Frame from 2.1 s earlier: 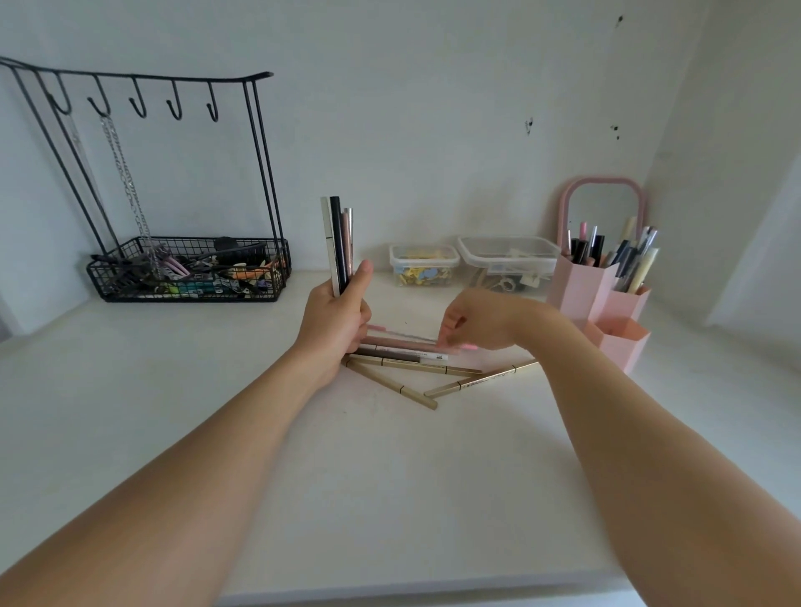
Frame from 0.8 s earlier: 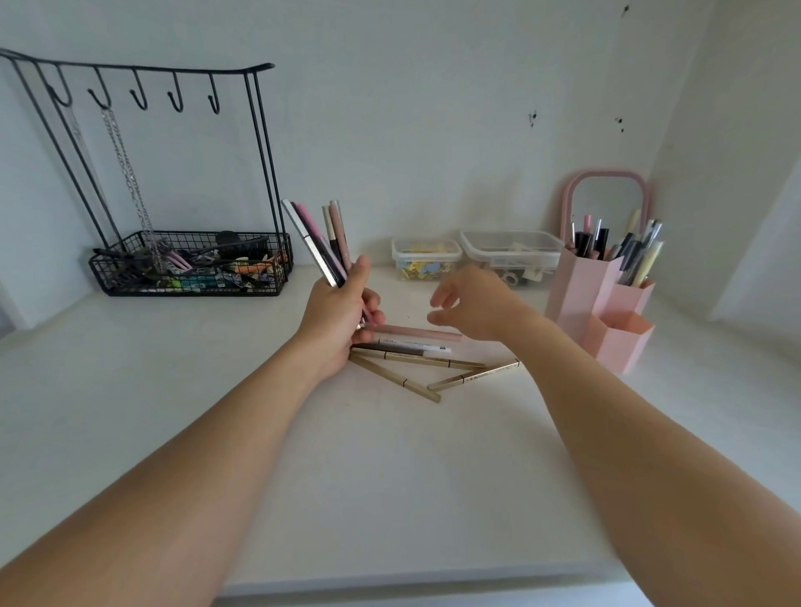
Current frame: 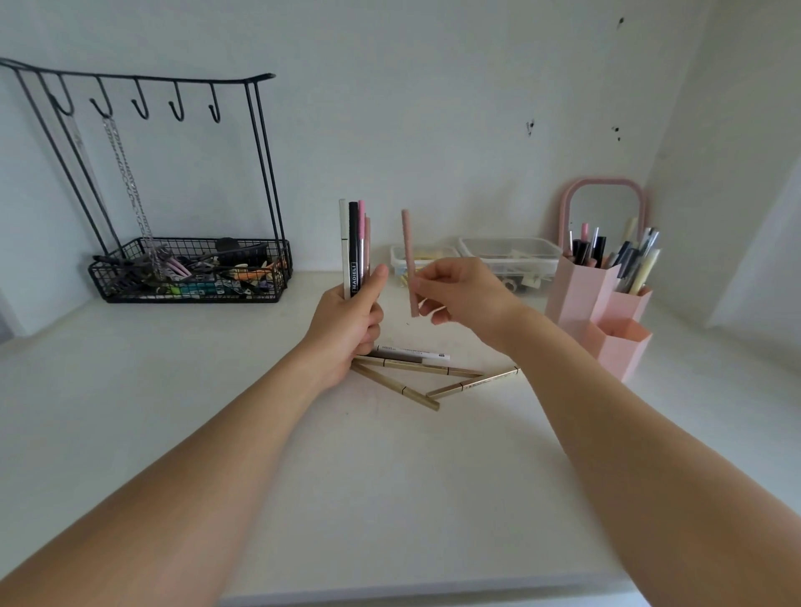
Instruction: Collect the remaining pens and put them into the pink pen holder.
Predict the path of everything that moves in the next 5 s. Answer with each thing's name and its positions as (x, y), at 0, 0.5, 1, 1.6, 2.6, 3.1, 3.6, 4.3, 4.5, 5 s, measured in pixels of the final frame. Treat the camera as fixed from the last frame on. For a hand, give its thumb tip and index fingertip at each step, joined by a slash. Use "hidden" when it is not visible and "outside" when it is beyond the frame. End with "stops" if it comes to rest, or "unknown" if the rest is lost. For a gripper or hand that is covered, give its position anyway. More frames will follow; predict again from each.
bunch of pens: (354, 263) (369, 264) (354, 265) (341, 264) (348, 263) (328, 260) (333, 262) (335, 262) (330, 261) (337, 263)
pale pink pen: (411, 263) (380, 259) (364, 264) (351, 264) hidden hidden hidden hidden hidden hidden
white pen: (409, 353) (409, 353) (409, 353) (403, 345) (360, 263) (342, 250) (350, 252) hidden hidden hidden
dark grey pen: (390, 355) (390, 355) (390, 355) (390, 355) (390, 355) (378, 354) (407, 271) (351, 267) (344, 263) (352, 264)
gold pen: (417, 367) (417, 367) (417, 367) (417, 367) (417, 367) (417, 367) (417, 367) (417, 367) (417, 367) (424, 339)
left hand: (388, 267)/(364, 298) (402, 270)/(404, 299) (379, 278)/(385, 291) (366, 288)/(372, 284) (377, 285)/(378, 300) (359, 265)/(352, 285) (373, 266)/(360, 290) (373, 278)/(371, 294) (370, 272)/(360, 287) (375, 271)/(356, 294)
right hand: (413, 285)/(412, 293) (385, 301)/(385, 295) (389, 289)/(390, 288) (430, 347)/(428, 347) (372, 312)/(375, 313) (398, 353)/(403, 354) (430, 295)/(430, 308) (374, 317)/(375, 316) (408, 330)/(415, 331) (447, 353)/(451, 353)

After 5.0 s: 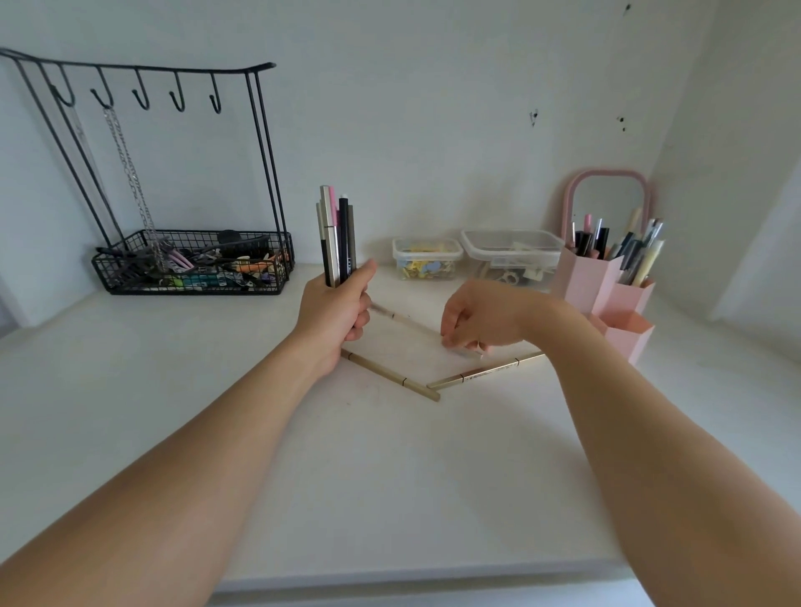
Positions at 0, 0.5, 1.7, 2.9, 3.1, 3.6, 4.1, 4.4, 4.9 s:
bunch of pens: (338, 254) (358, 258) (343, 251) (323, 247) (331, 249) (360, 259) (385, 274) (369, 265) (373, 267)
gold pen: (425, 330) (385, 248) hidden hidden hidden hidden hidden hidden hidden
gold pen: (487, 369) (487, 369) (473, 343) (334, 239) (342, 242) (369, 251) hidden hidden hidden
gold pen: (392, 375) (392, 375) (392, 375) (386, 373) (391, 369) (415, 260) (396, 279) (380, 263) hidden
left hand: (376, 262)/(357, 285) (408, 265)/(389, 292) (381, 268)/(366, 276) (362, 256)/(340, 280) (367, 259)/(348, 282) (400, 266)/(375, 293) (424, 313)/(413, 310) (406, 289)/(380, 298) (405, 284)/(380, 299)
right hand: (448, 344)/(452, 344) (393, 295)/(388, 288) (445, 340)/(453, 337) (364, 382)/(387, 368) (382, 367)/(396, 366) (412, 267)/(411, 280) (394, 286)/(399, 293) (393, 279)/(415, 287) (725, 225)/(731, 177)

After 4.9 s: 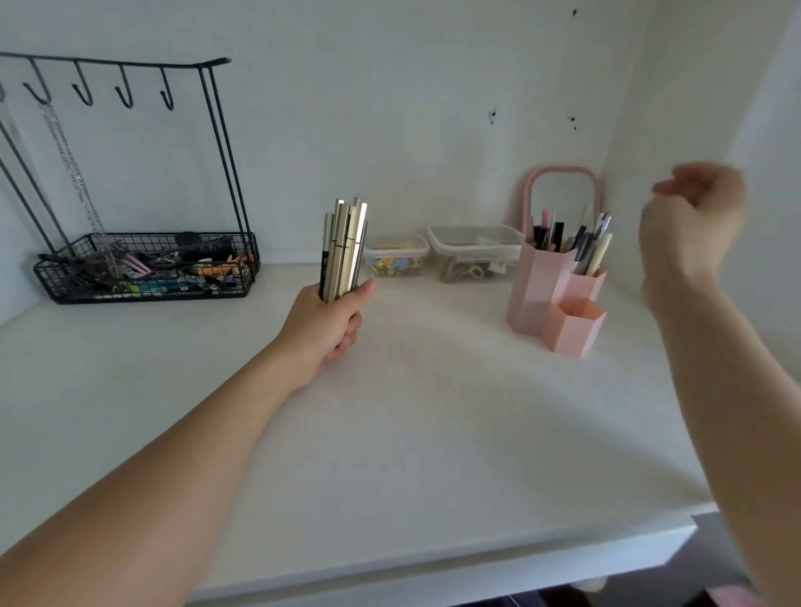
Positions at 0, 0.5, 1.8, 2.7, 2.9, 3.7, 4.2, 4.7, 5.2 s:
bunch of pens: (340, 267) (335, 264) (491, 300) (406, 280) (410, 282) (421, 297) (341, 278) (313, 245) (319, 229)
pink pen holder: (556, 299) (477, 300) (386, 325) (375, 327) (376, 326) (380, 324) (314, 300) (296, 256) (298, 244)
left hand: (373, 282)/(349, 298) (372, 280)/(351, 299) (367, 269)/(351, 276) (359, 304)/(352, 262) (361, 305)/(350, 262) (370, 312)/(354, 266) (301, 296)/(283, 263) (267, 275)/(272, 273) (274, 291)/(280, 276)
right hand: (661, 219)/(664, 175) (498, 303)/(480, 290) (457, 258)/(467, 289) (365, 263)/(373, 283) (370, 275)/(388, 257) (389, 255)/(420, 249) (280, 310)/(333, 280) (277, 282)/(299, 285) (295, 274)/(312, 273)

